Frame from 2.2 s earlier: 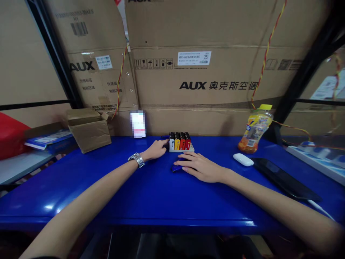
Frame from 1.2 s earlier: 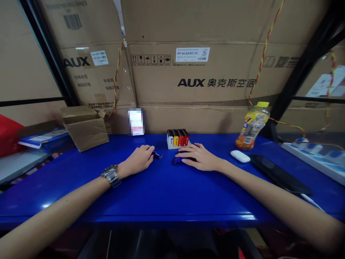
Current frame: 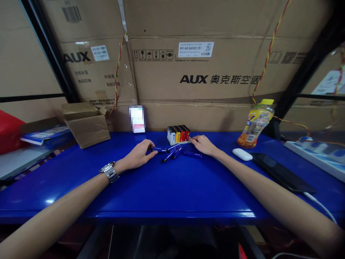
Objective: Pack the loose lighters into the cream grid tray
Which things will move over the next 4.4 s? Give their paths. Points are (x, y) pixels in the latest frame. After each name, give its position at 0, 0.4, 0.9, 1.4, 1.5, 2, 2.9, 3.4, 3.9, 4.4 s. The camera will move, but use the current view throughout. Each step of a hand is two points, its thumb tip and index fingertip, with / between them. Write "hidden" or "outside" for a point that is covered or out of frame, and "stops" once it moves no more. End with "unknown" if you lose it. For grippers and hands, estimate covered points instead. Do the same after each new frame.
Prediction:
cream grid tray: (180, 142) (171, 142) (174, 143) stops
blue lighter: (192, 154) (193, 153) (193, 149) (187, 142) (186, 141) (187, 135) (192, 138) (192, 136) (185, 127) (182, 130)
blue lighter: (158, 150) (154, 148) (147, 153) (156, 151) (167, 145) (166, 137) stops
bunch of multicoloured lighters: (178, 135) (170, 134) stops
left hand: (157, 151)/(154, 149) (155, 143)/(153, 141) (154, 141)/(154, 141) (164, 140)/(163, 142) (173, 134)/(170, 137) (173, 133)/(171, 134) (174, 141)/(169, 148) stops
right hand: (190, 138)/(190, 143) (184, 143)/(184, 148) (190, 153)/(192, 152) (186, 144)/(186, 140) (185, 142)/(185, 139) (185, 136)/(186, 140) (183, 139)/(192, 143) (192, 125)/(189, 138) (182, 127)/(184, 127) (181, 131)/(183, 131)

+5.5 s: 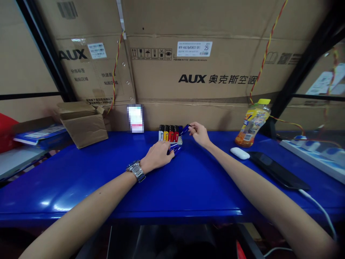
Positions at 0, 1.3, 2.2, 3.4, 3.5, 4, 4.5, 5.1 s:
blue lighter: hidden (174, 147) (183, 131) (184, 134) (185, 135) (187, 135) (186, 133) (182, 133)
left hand: (173, 151)/(171, 152) (167, 139)/(163, 143) (166, 137)/(166, 136) (165, 129)/(167, 145) (164, 131)/(167, 145) (162, 135)/(165, 138) (162, 132)/(166, 141) (165, 133)/(168, 143)
right hand: (188, 127)/(189, 127) (170, 153)/(170, 149) (178, 128)/(179, 135) (183, 123)/(183, 135) (184, 124)/(184, 136) (189, 126)/(186, 133) (184, 124)/(186, 130) (184, 129)/(184, 130)

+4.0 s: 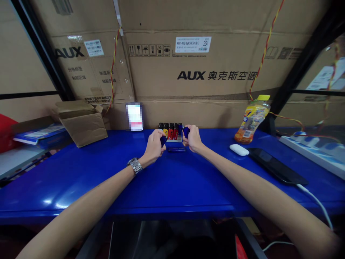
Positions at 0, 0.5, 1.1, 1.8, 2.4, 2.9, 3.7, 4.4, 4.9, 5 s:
blue lighter: (163, 140) (163, 138) (165, 139) (169, 136) (182, 131) (181, 133) (181, 133) hidden hidden hidden
blue lighter: (177, 150) (177, 150) (177, 150) (177, 150) (176, 149) (170, 145) (163, 139) (163, 137) (166, 140) (171, 135)
left hand: (161, 133)/(164, 135) (161, 129)/(166, 139) (164, 131)/(168, 140) (167, 138)/(171, 134) (174, 151)/(172, 149) (171, 137)/(168, 137) (171, 139)/(163, 133) (172, 142)/(161, 131) (173, 144)/(164, 132) (172, 141)/(165, 133)
right hand: (188, 124)/(185, 131) (184, 122)/(186, 127) (183, 127)/(184, 127) (171, 132)/(174, 138) (184, 127)/(186, 130) (183, 131)/(183, 127) (183, 133)/(182, 129) (182, 131)/(184, 130) (168, 137)/(172, 138) (174, 131)/(178, 133)

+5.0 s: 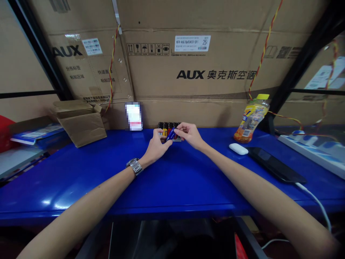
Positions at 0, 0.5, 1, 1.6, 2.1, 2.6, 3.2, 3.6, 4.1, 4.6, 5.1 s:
cream grid tray: (172, 140) (172, 140) (172, 140) (175, 141) (181, 145) (179, 146) (170, 144) (170, 135) (185, 135) (181, 128) (182, 130)
blue lighter: (171, 135) (181, 132) (180, 133) hidden hidden hidden hidden hidden hidden hidden hidden
bunch of multicoloured lighters: (169, 129) (169, 129) (169, 129) (175, 133) (182, 135) (180, 141) (172, 137) (165, 132) (179, 135) (179, 137) (181, 141)
left hand: (171, 141)/(165, 133) (169, 135)/(166, 144) (158, 124)/(158, 130) (159, 126)/(162, 133) (183, 138)/(174, 126) (196, 134)/(193, 127) (179, 130)/(181, 127) (167, 123)/(168, 120) (172, 126)/(175, 128) (170, 129)/(173, 132) (173, 137)/(172, 139)
right hand: (174, 131)/(178, 133) (182, 130)/(185, 131) (183, 130)/(185, 128) (190, 131)/(188, 126) (192, 130)/(191, 129) (191, 133)/(191, 131) (191, 136)/(189, 133) (179, 136)/(179, 133) (182, 126)/(176, 124) (177, 128)/(174, 129) (175, 133)/(173, 130)

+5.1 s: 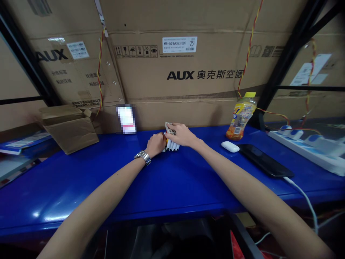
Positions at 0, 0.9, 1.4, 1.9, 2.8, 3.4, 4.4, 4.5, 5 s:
cream grid tray: (171, 131) (177, 126) (179, 123) (182, 123) (181, 124) (174, 135) (179, 152) (179, 151) (171, 149)
bunch of multicoloured lighters: (172, 142) (176, 141) (167, 135) stops
left hand: (166, 138)/(165, 140) (167, 139)/(166, 142) (166, 139)/(166, 142) (167, 139)/(166, 142) (164, 135)/(164, 139) (167, 148)/(165, 129) (172, 160)/(168, 148) (172, 158)/(169, 147) (171, 155)/(168, 145)
right hand: (167, 134)/(166, 131) (175, 125)/(174, 126) (175, 126)/(176, 122) (179, 123)/(179, 121) (181, 119)/(179, 120) (180, 114)/(172, 126) (174, 138)/(170, 137) (173, 139)/(169, 136) (174, 134)/(173, 135)

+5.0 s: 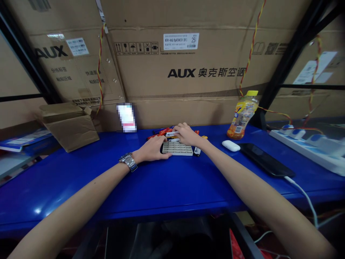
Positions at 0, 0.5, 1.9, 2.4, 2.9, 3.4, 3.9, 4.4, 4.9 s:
white lighter: (172, 134) (183, 119) (155, 138) (153, 136) (152, 135) (153, 136) (156, 136) (159, 139) (160, 139)
white lighter: hidden hidden (175, 130) (180, 130) (180, 130) (180, 130) (175, 149) (174, 165) (172, 166)
left hand: (172, 154)/(168, 144) (172, 151)/(167, 142) (155, 128)/(157, 130) (156, 128)/(156, 137) (158, 135)/(152, 132) (161, 136)/(152, 132) (159, 133)/(158, 135) (159, 137)/(160, 137) (159, 138)/(159, 139)
right hand: (175, 133)/(173, 134) (181, 122)/(182, 116) (170, 133)/(174, 135) (177, 121)/(179, 132) unknown

